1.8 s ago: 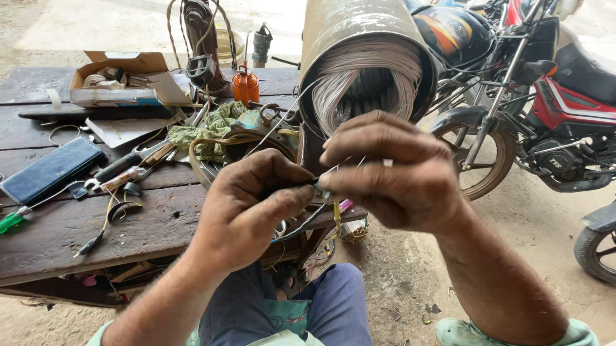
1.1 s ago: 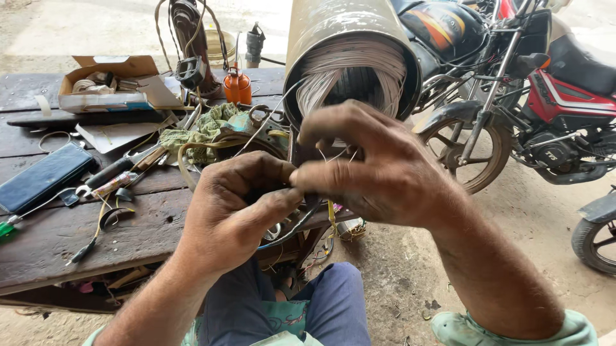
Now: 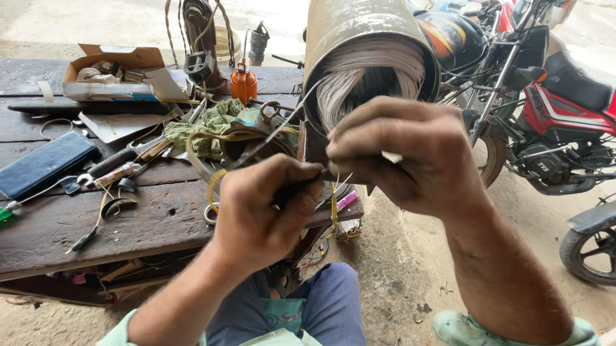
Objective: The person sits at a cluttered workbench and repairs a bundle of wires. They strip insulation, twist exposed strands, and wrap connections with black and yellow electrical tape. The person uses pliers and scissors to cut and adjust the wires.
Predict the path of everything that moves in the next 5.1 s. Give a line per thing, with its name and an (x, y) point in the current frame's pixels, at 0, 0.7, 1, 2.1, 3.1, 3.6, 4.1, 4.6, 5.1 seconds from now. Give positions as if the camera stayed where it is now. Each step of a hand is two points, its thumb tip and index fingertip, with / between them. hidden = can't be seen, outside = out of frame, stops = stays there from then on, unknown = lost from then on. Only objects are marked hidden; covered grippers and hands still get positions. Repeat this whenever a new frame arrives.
red wire with black-taped splice: (323, 173) (318, 174) (305, 172) (303, 185) (299, 196) (315, 189) (297, 191) (304, 184) (305, 185)
left hand: (314, 186)/(310, 176) (318, 191)/(314, 182) (320, 191)/(325, 173) (292, 176)/(288, 176) (321, 216)/(327, 211) (295, 168)/(294, 171) (293, 212)/(285, 166) (312, 214)/(318, 192) (296, 194)/(285, 190)
right hand: (330, 161)/(330, 155) (329, 176)/(321, 156) (331, 166)/(330, 152) (324, 189)/(306, 177) (324, 185)/(324, 173) (322, 196)/(329, 179) (318, 195)/(311, 177) (319, 185)/(307, 161) (310, 182)/(311, 172)

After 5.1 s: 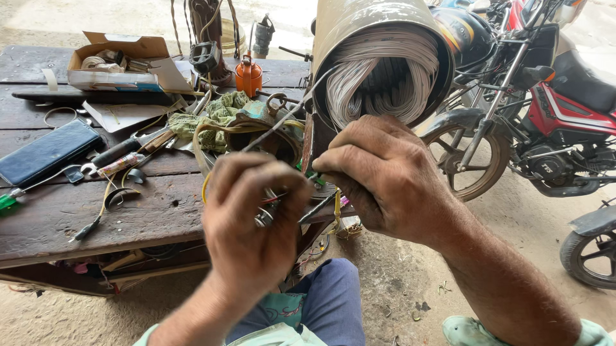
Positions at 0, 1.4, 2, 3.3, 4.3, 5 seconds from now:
red wire with black-taped splice: (313, 177) (301, 186) (304, 178) (310, 181) (309, 177) (332, 166)
left hand: (304, 185)/(294, 181) (309, 209)/(309, 198) (298, 194)/(291, 185) (295, 211)/(303, 182) (300, 186)/(292, 161) (300, 175)/(294, 161)
right hand: (318, 174)/(320, 164) (316, 186)/(314, 166) (312, 195)/(312, 167) (314, 189)/(314, 169) (319, 196)/(315, 174) (289, 232)/(285, 211)

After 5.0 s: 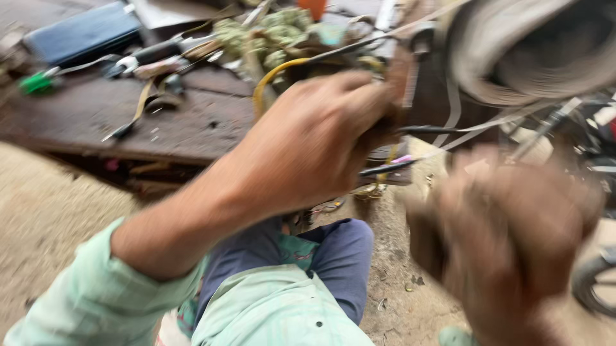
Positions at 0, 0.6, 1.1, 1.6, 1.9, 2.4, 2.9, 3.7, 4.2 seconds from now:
red wire with black-taped splice: (424, 130) (404, 145) (408, 145) (408, 145) (408, 145) (397, 143) (393, 144) (398, 150) (402, 152)
roll of black electrical tape: hidden hidden (289, 192) (302, 237) (375, 218) (358, 168) (358, 173) (354, 186) (352, 196)
left hand: (389, 133)/(387, 113) (313, 164)/(305, 126) (267, 196)/(273, 175) (291, 205)/(292, 208) (325, 214)/(320, 160) (340, 164)/(355, 104) (346, 167)/(357, 141) (341, 147)/(348, 139) (356, 172)/(355, 156)
right hand: (359, 200)/(365, 176) (265, 143)/(274, 140) (301, 215)/(293, 194) (301, 263)/(307, 231) (357, 253)/(361, 221) (353, 208)/(352, 183) (351, 206)/(353, 181) (350, 218)/(354, 198) (350, 231)/(353, 203)

